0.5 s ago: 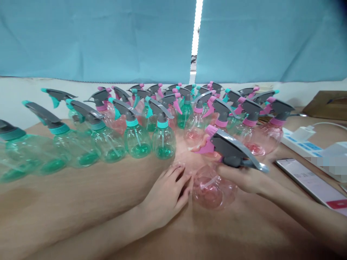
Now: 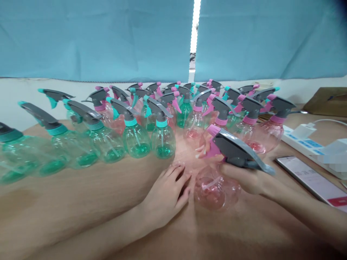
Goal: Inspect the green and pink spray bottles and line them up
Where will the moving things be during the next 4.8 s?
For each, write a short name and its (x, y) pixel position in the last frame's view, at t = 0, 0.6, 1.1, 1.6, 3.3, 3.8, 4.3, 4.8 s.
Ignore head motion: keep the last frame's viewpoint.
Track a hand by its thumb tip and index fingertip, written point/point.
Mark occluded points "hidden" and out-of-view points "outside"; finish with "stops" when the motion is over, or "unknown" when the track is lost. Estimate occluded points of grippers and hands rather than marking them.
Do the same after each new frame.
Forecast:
right hand: (220, 166)/(235, 169) (213, 163)/(198, 147) (212, 164)/(201, 158) (209, 164)/(208, 166) (216, 164)/(220, 164) (213, 163)/(201, 156) (211, 163)/(195, 149) (211, 166)/(219, 166)

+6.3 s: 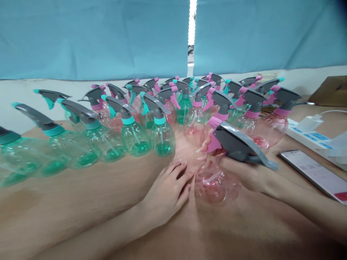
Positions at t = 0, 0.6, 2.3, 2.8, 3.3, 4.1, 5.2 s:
pink spray bottle with grey head: (223, 170) (221, 167) (223, 169) (224, 167) (228, 169) (203, 151) (188, 127)
left hand: (190, 184)/(195, 176) (189, 184)/(194, 176) (189, 185)/(194, 174) (189, 185)/(193, 178) (188, 182)/(193, 175) (167, 191)/(173, 178) (165, 191)/(172, 177)
right hand: (217, 158)/(226, 161) (210, 158)/(199, 150) (218, 156)/(234, 161) (212, 156)/(216, 157) (213, 165)/(216, 146) (202, 152)/(207, 141) (186, 131)/(193, 125)

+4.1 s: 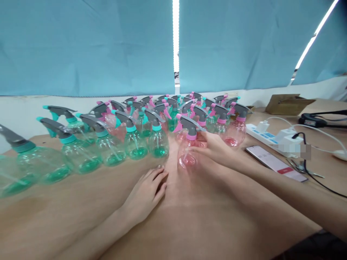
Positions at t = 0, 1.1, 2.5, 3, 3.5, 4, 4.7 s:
pink spray bottle with grey head: (189, 145) (179, 132) (181, 131) stops
pink spray bottle with grey head: (201, 126) (201, 126) (202, 134) (195, 172) (193, 176) (202, 176) (203, 150)
left hand: (165, 182)/(169, 174) (163, 184)/(168, 173) (163, 180)/(167, 170) (188, 201)/(182, 166) (195, 207)/(189, 169) (206, 203)/(199, 168) (185, 190)/(187, 173)
right hand: (189, 148)/(192, 140) (177, 135)/(183, 131) (198, 136)/(205, 133) (189, 182)/(192, 169) (190, 183)/(189, 166) unknown

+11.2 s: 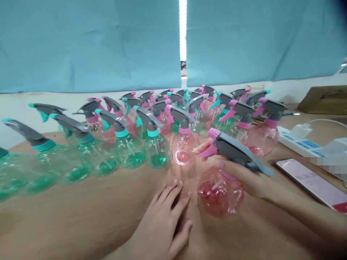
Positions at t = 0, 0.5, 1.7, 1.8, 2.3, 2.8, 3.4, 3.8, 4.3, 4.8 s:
pink spray bottle with grey head: (224, 178) (225, 179) (225, 179) (226, 179) (228, 178) (226, 178) (226, 178) (226, 180) (224, 184) (215, 195)
right hand: (211, 160)/(217, 163) (209, 161)/(210, 159) (209, 157)/(220, 164) (209, 157)/(225, 164) (211, 156)/(230, 163) (210, 158)/(227, 162) (209, 160)/(218, 161) (208, 162)/(206, 156) (202, 169)/(207, 166) (199, 181)/(200, 176)

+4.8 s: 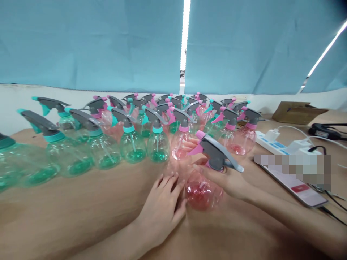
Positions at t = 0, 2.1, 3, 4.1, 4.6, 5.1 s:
pink spray bottle with grey head: (209, 176) (215, 172) (212, 170) (213, 169) hidden hidden
left hand: (183, 200)/(185, 186) (178, 194)/(181, 179) stops
right hand: (197, 166)/(197, 163) (212, 171)/(225, 167) (202, 163)/(203, 161) (202, 161)/(201, 161) unknown

